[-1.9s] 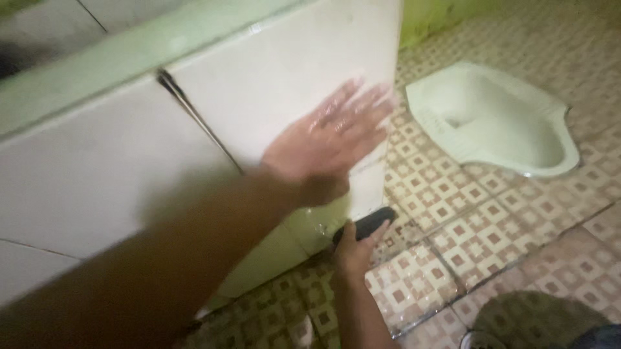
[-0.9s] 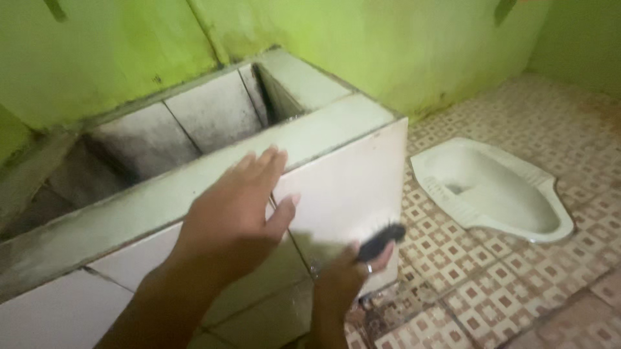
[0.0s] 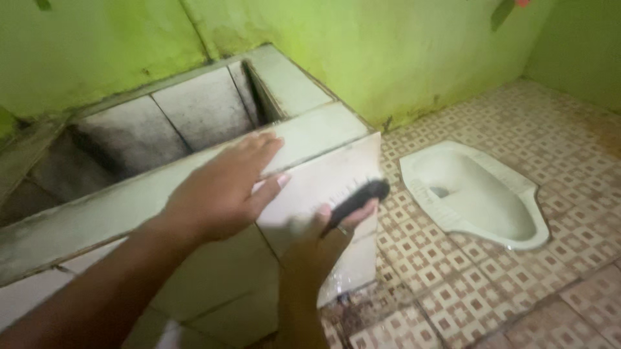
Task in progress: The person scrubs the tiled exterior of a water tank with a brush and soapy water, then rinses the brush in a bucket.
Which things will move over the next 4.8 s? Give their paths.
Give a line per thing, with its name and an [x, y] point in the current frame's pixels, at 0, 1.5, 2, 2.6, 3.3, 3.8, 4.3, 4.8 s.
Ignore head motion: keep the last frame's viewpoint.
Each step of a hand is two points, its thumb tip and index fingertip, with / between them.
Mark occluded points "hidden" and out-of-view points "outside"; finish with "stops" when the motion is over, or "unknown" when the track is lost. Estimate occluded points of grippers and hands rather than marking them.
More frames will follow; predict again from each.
black scrub brush: [353, 204] [290, 168] [254, 171] [254, 184] [241, 192] [260, 185] [121, 229] [76, 250]
left hand: [281, 182]/[275, 140] [145, 188]/[145, 165] [96, 179]/[106, 156] [83, 176]/[101, 157] [89, 176]/[115, 164] [48, 179]/[86, 168] outside/[7, 191] outside/[1, 199]
right hand: [330, 211]/[373, 202] [271, 197]/[290, 147] [231, 192]/[259, 141] [236, 204]/[261, 153] [220, 212]/[248, 163] [242, 216]/[265, 163] [121, 268]/[123, 198] [77, 296]/[73, 228]

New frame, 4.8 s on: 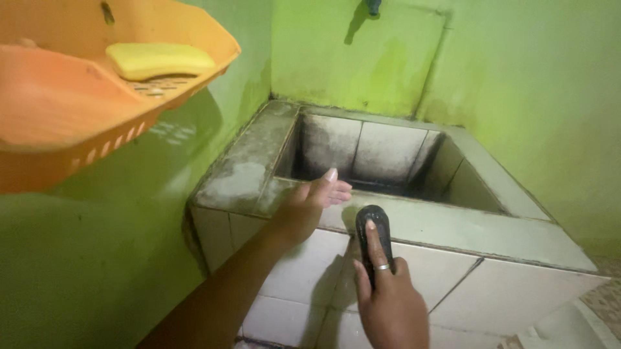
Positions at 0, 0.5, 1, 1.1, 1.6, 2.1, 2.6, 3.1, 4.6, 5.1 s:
black scrub brush: [374, 242] [385, 236] [481, 247] [473, 244] [443, 240] [447, 252] [436, 241] [420, 247] [302, 231] [345, 236]
left hand: [329, 173]/[347, 190] [326, 172]/[342, 191] [332, 175]/[337, 195] [339, 180]/[340, 194] [353, 193]/[345, 196] [354, 199]/[338, 206] [351, 196]/[336, 206] [342, 203]/[331, 205] [254, 230]/[262, 213] [229, 223]/[234, 204]
right hand: [362, 272]/[376, 227] [378, 259]/[396, 217] [459, 260]/[491, 226] [452, 261]/[484, 230] [426, 265]/[444, 215] [425, 275]/[445, 222] [414, 260]/[439, 213] [393, 264]/[427, 217] [283, 250]/[302, 203] [317, 256]/[342, 210]

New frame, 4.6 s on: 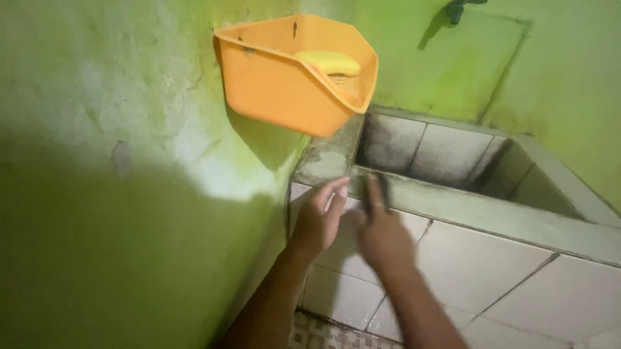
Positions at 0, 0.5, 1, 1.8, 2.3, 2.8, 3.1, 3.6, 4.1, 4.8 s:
black scrub brush: [376, 197] [413, 204] [389, 198] [330, 186] [355, 187] [334, 186] [456, 214] [405, 204] [393, 200] [440, 223]
left hand: [341, 190]/[344, 178] [318, 184]/[320, 170] [300, 176]/[310, 167] [299, 184]/[295, 168] [307, 189]/[300, 168] [312, 192]/[306, 172] [312, 193]/[306, 174] [314, 200]/[308, 181] [316, 201]/[309, 180] [398, 225]/[383, 199]
right hand: [359, 210]/[377, 174] [387, 219]/[411, 182] [368, 216]/[388, 180] [311, 203]/[327, 164] [339, 209]/[355, 168] [323, 205]/[340, 166] [422, 223]/[453, 186] [387, 221]/[408, 183] [379, 218]/[399, 179] [434, 245]/[451, 205]

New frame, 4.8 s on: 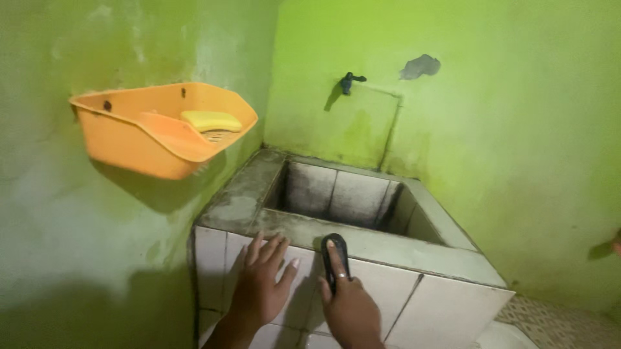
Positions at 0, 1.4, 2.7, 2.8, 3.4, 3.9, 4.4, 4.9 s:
black scrub brush: [335, 262] [422, 273] [425, 266] [419, 261] [426, 285] [456, 274] [444, 275] [374, 260]
left hand: [296, 264]/[286, 241] [302, 274]/[287, 236] [299, 275]/[290, 232] [297, 273]/[289, 231] [297, 275]/[292, 232] [299, 275]/[293, 231] [304, 281]/[298, 232] [305, 279]/[294, 233]
right hand: [329, 282]/[344, 245] [403, 288]/[427, 258] [407, 279]/[429, 252] [405, 275]/[426, 248] [407, 289]/[433, 264] [434, 277]/[461, 257] [424, 279]/[446, 254] [364, 276]/[379, 246]

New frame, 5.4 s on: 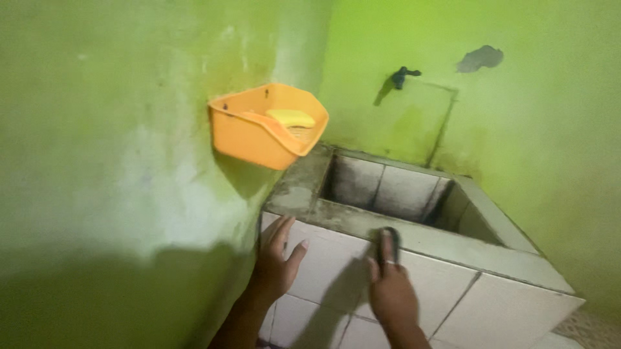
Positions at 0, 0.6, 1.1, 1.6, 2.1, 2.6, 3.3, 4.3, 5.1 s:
black scrub brush: [387, 250] [408, 263] [427, 264] [345, 242] [284, 224] [295, 226] [279, 228] [384, 258] [532, 305]
left hand: [303, 243]/[291, 217] [269, 233]/[260, 215] [269, 233]/[259, 216] [258, 233]/[257, 219] [254, 232]/[252, 220] [251, 229]/[251, 217] [253, 232]/[255, 218] [264, 232]/[264, 215] [324, 263]/[306, 235]
right hand: [373, 261]/[393, 235] [386, 267]/[410, 240] [404, 267]/[426, 242] [335, 252]/[348, 223] [272, 238]/[290, 209] [278, 238]/[296, 209] [267, 244]/[280, 212] [364, 268]/[390, 238] [499, 305]/[534, 278]

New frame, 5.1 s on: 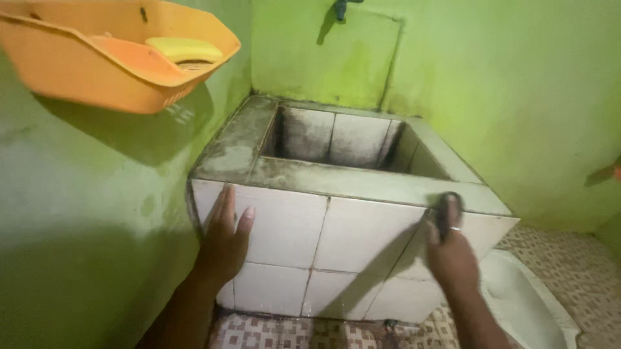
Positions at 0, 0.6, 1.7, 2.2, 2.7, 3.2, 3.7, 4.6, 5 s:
black scrub brush: [446, 216] [480, 217] outside outside outside outside outside outside outside
left hand: [251, 213]/[229, 187] [346, 262]/[334, 220] outside outside outside outside outside outside outside
right hand: [420, 222]/[449, 192] [465, 231]/[479, 201] outside outside outside outside outside outside outside

